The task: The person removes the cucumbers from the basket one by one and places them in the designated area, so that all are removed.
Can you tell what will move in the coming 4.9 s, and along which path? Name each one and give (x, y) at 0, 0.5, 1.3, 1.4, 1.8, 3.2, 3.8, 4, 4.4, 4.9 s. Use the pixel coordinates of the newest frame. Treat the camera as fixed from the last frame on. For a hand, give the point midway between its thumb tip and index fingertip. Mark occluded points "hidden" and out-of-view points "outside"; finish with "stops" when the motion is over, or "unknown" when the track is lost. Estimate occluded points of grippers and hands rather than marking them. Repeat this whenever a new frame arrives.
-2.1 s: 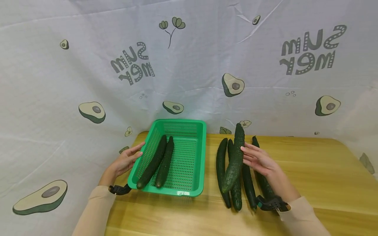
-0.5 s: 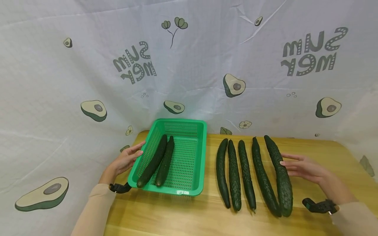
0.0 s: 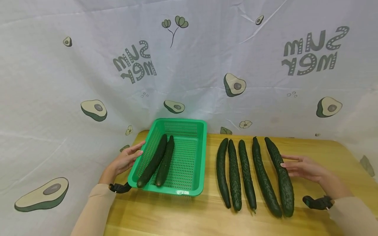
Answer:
right hand: (290, 162) (286, 162) (284, 164) (284, 164) (285, 165) (282, 144) (250, 128) (238, 123) (216, 121) (191, 127)

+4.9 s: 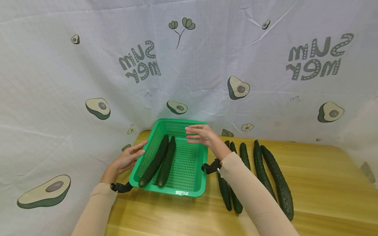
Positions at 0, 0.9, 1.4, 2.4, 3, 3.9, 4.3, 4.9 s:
dark green cucumber: (168, 162) (168, 162) (168, 162) (167, 162) (168, 162) (169, 159) (176, 161) (193, 166)
right hand: (194, 128) (181, 141) (183, 143) (178, 154) (181, 151) (180, 145) (187, 144) (204, 147)

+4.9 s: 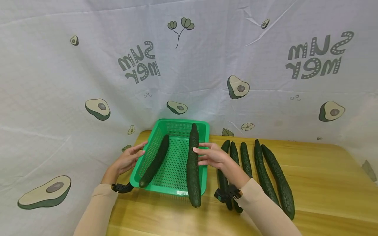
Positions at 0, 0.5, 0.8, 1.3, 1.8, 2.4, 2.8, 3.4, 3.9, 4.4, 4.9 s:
dark green cucumber: (193, 166) (206, 170) (217, 174) (234, 180) (251, 182) (277, 184) (288, 184) (298, 186) (301, 186) (296, 183) (294, 181)
right hand: (204, 147) (218, 150) (229, 153) (245, 159) (265, 162) (287, 164) (297, 164) (305, 166) (308, 167) (302, 165) (301, 165)

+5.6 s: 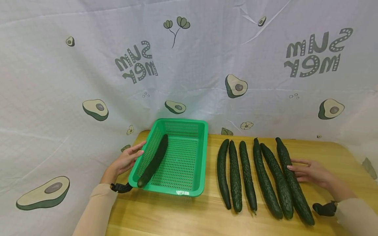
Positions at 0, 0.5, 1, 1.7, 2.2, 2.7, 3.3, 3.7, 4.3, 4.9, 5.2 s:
dark green cucumber: (292, 181) (290, 181) (290, 179) (273, 174) stops
right hand: (297, 165) (298, 167) (297, 168) (301, 168) (304, 169) (304, 153) (270, 135) (248, 128) (210, 123) (187, 126) (179, 132)

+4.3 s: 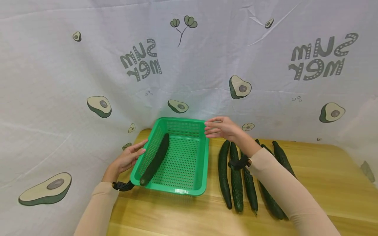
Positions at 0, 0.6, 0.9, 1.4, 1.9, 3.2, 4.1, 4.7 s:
right hand: (214, 123) (190, 126) (181, 131) (174, 139) (173, 143) (169, 151) (170, 149) (172, 142)

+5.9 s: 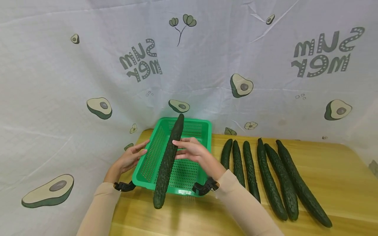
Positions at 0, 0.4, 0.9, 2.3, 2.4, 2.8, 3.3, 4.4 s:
dark green cucumber: (168, 161) (177, 163) (190, 164) (237, 170) (239, 171) (257, 173) (270, 174) (293, 177)
right hand: (183, 141) (193, 143) (204, 142) (251, 147) (253, 147) (270, 152) (285, 154) (307, 157)

